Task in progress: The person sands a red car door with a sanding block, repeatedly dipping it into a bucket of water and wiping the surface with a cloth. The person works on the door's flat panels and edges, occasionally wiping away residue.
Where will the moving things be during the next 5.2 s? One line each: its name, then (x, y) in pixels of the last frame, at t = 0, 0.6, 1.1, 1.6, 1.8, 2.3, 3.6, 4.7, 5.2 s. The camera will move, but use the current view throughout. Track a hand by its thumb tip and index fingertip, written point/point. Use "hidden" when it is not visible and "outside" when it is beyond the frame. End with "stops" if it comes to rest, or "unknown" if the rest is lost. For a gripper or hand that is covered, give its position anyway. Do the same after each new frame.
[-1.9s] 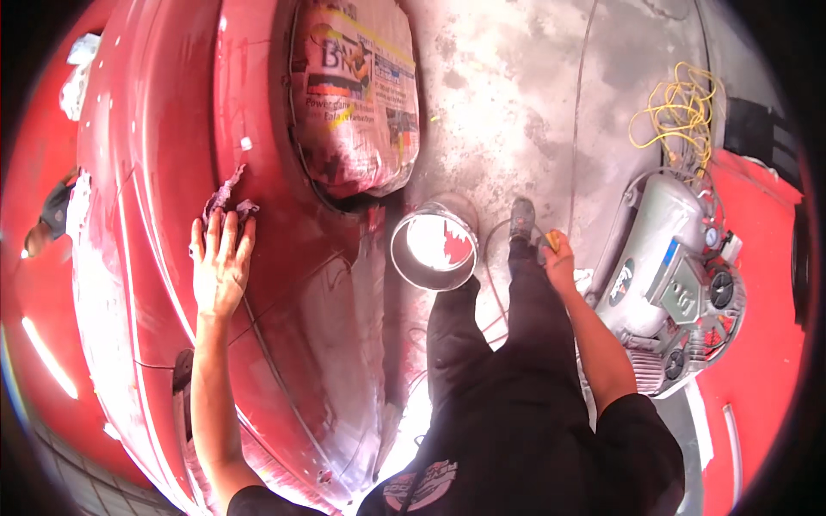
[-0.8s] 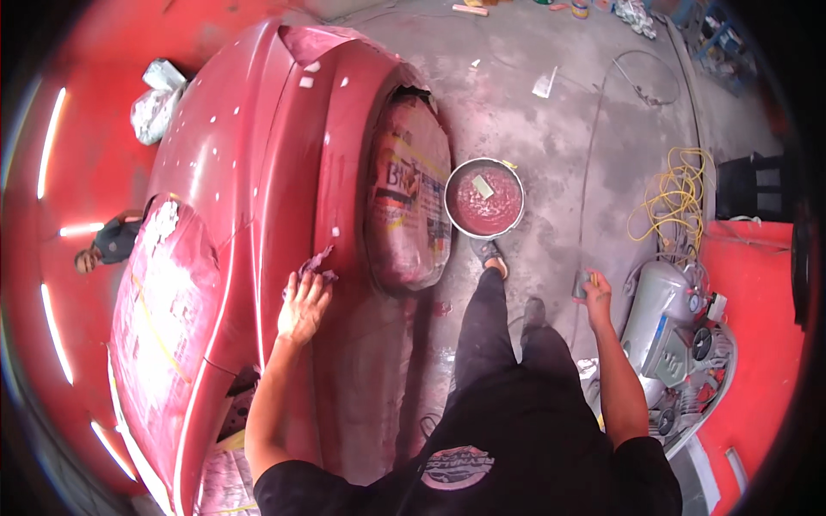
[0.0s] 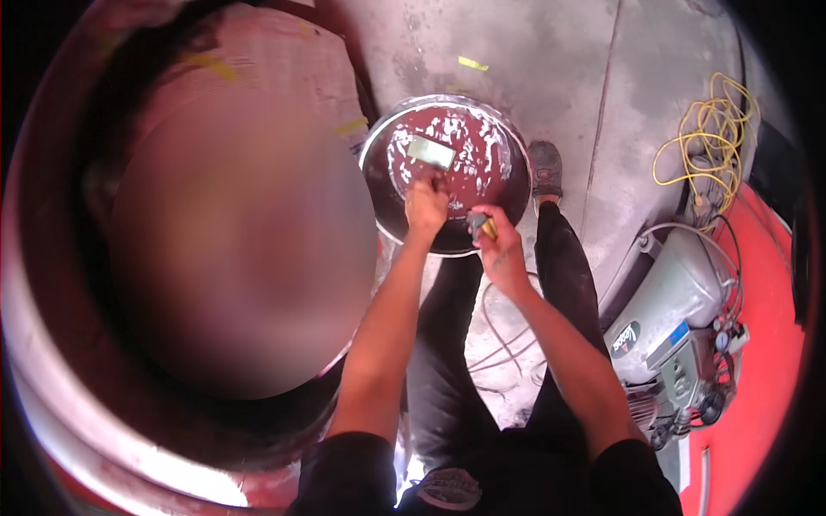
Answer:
small purple cloth: (430, 184) (271, 124) hidden (60, 236) (82, 383) hidden hidden hidden hidden
yellow and grey sanding block: (481, 226) (498, 249) (536, 244) (389, 293) (267, 276) (80, 208) (108, 78) (120, 46) (98, 28)
left hand: (437, 183)/(433, 177) (403, 329)/(391, 285) unknown
right hand: (475, 236)/(472, 216) (499, 254)/(494, 240) (532, 250)/(528, 233) (375, 299)/(373, 285) (238, 279)/(242, 258) (63, 186)/(75, 190) (97, 67)/(104, 70) (103, 62)/(118, 60) unknown

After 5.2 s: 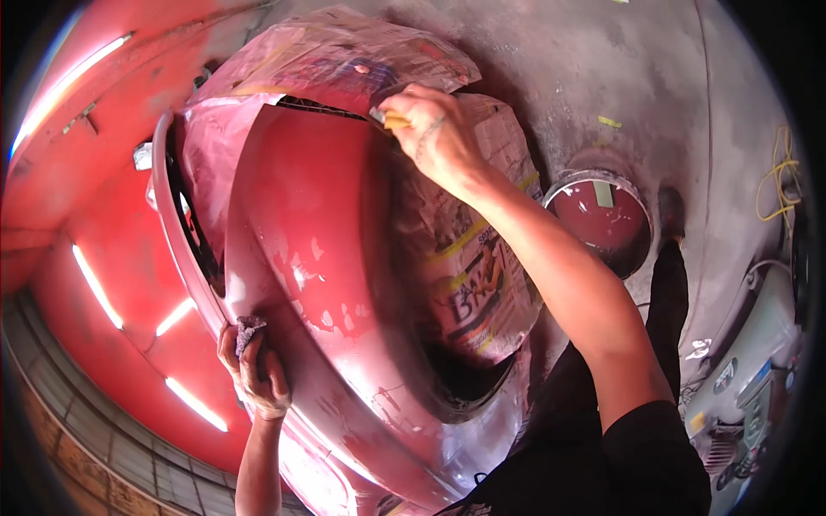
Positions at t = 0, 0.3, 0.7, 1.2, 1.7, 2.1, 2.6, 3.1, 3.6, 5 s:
small purple cloth: (249, 335) (256, 335) (260, 333) (247, 328) (241, 330) (241, 328) (239, 324) (237, 326) (235, 324) (237, 315)
yellow and grey sanding block: (388, 115) (372, 110) (359, 106) (404, 216) (401, 233) (403, 184) (400, 244) (400, 265) (411, 319) (406, 314)
left hand: (268, 356)/(258, 333) (274, 359)/(261, 334) (277, 356)/(265, 335) (268, 352)/(256, 328) (263, 351)/(251, 327) (261, 350)/(252, 327) (261, 347)/(248, 323) (259, 347)/(247, 324) stops
right hand: (393, 115)/(385, 106) (373, 117)/(365, 114) (369, 112)/(359, 108) (392, 214)/(400, 214) (385, 222)/(395, 216) (384, 177)/(405, 176) (384, 248)/(402, 242) (386, 258)/(405, 255) (396, 317)/(412, 313) (402, 316)/(404, 304)

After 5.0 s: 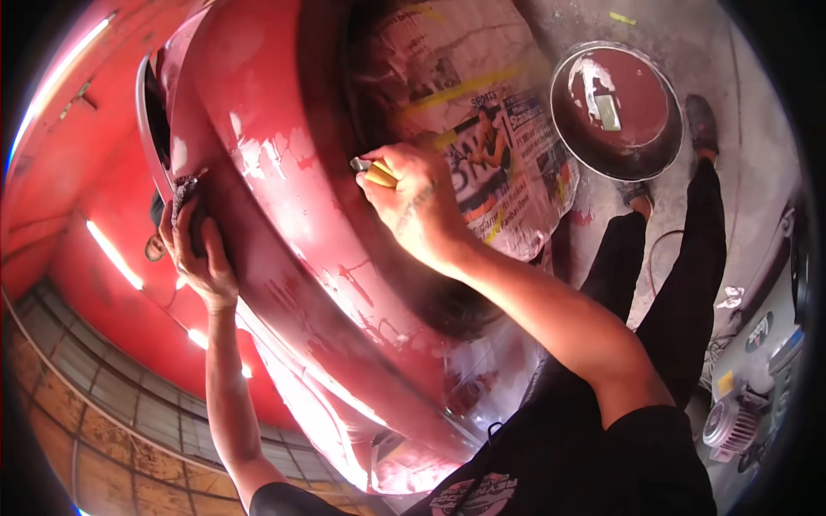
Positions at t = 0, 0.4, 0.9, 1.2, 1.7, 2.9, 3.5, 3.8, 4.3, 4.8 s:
small purple cloth: (186, 193) (188, 198) (191, 197) (193, 200) (195, 200) (194, 186) (207, 181) (220, 177) (231, 167) (228, 164)
yellow and grey sanding block: (370, 170) (359, 142) (351, 106) (346, 29) (349, 37) (432, 271) (409, 143) (404, 128) (422, 163) (239, 172)
left hand: (207, 222)/(194, 196) (209, 221)/(194, 197) (214, 222)/(199, 197) (215, 227)/(202, 203) (215, 226)/(201, 202) (217, 211)/(203, 188) (231, 207)/(212, 182) (246, 209)/(223, 180) (258, 202)/(236, 173) (257, 196)/(237, 172)
right hand: (366, 173)/(367, 157) (360, 143)/(362, 144) (355, 121)/(364, 129) (337, 49)/(347, 53) (344, 47)/(347, 42) (429, 271)/(423, 264) (395, 141)/(382, 90) (384, 120)/(368, 81) (411, 168)/(389, 116) (253, 198)/(216, 181)

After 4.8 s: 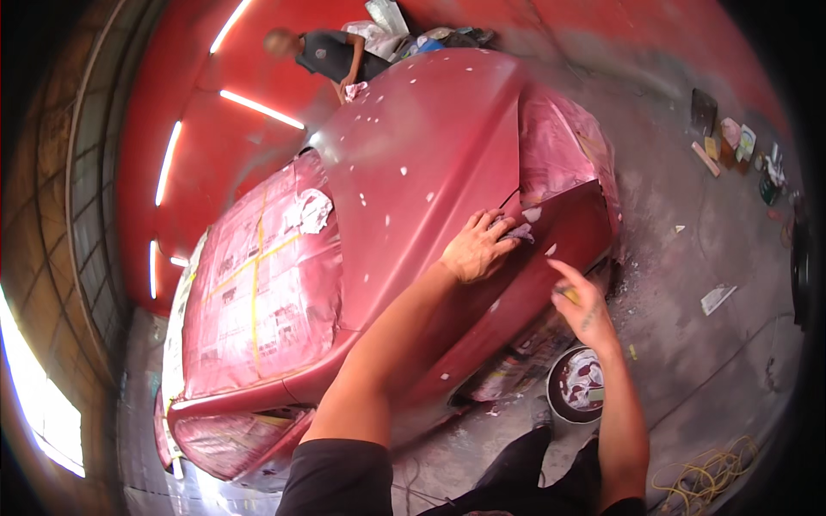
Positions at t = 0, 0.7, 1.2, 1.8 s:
yellow and grey sanding block: (568, 297) (668, 173) (646, 134) (600, 73)
right hand: (557, 304)/(550, 272) (662, 148)/(676, 138) (335, 266)/(293, 270) (595, 65)/(587, 16)

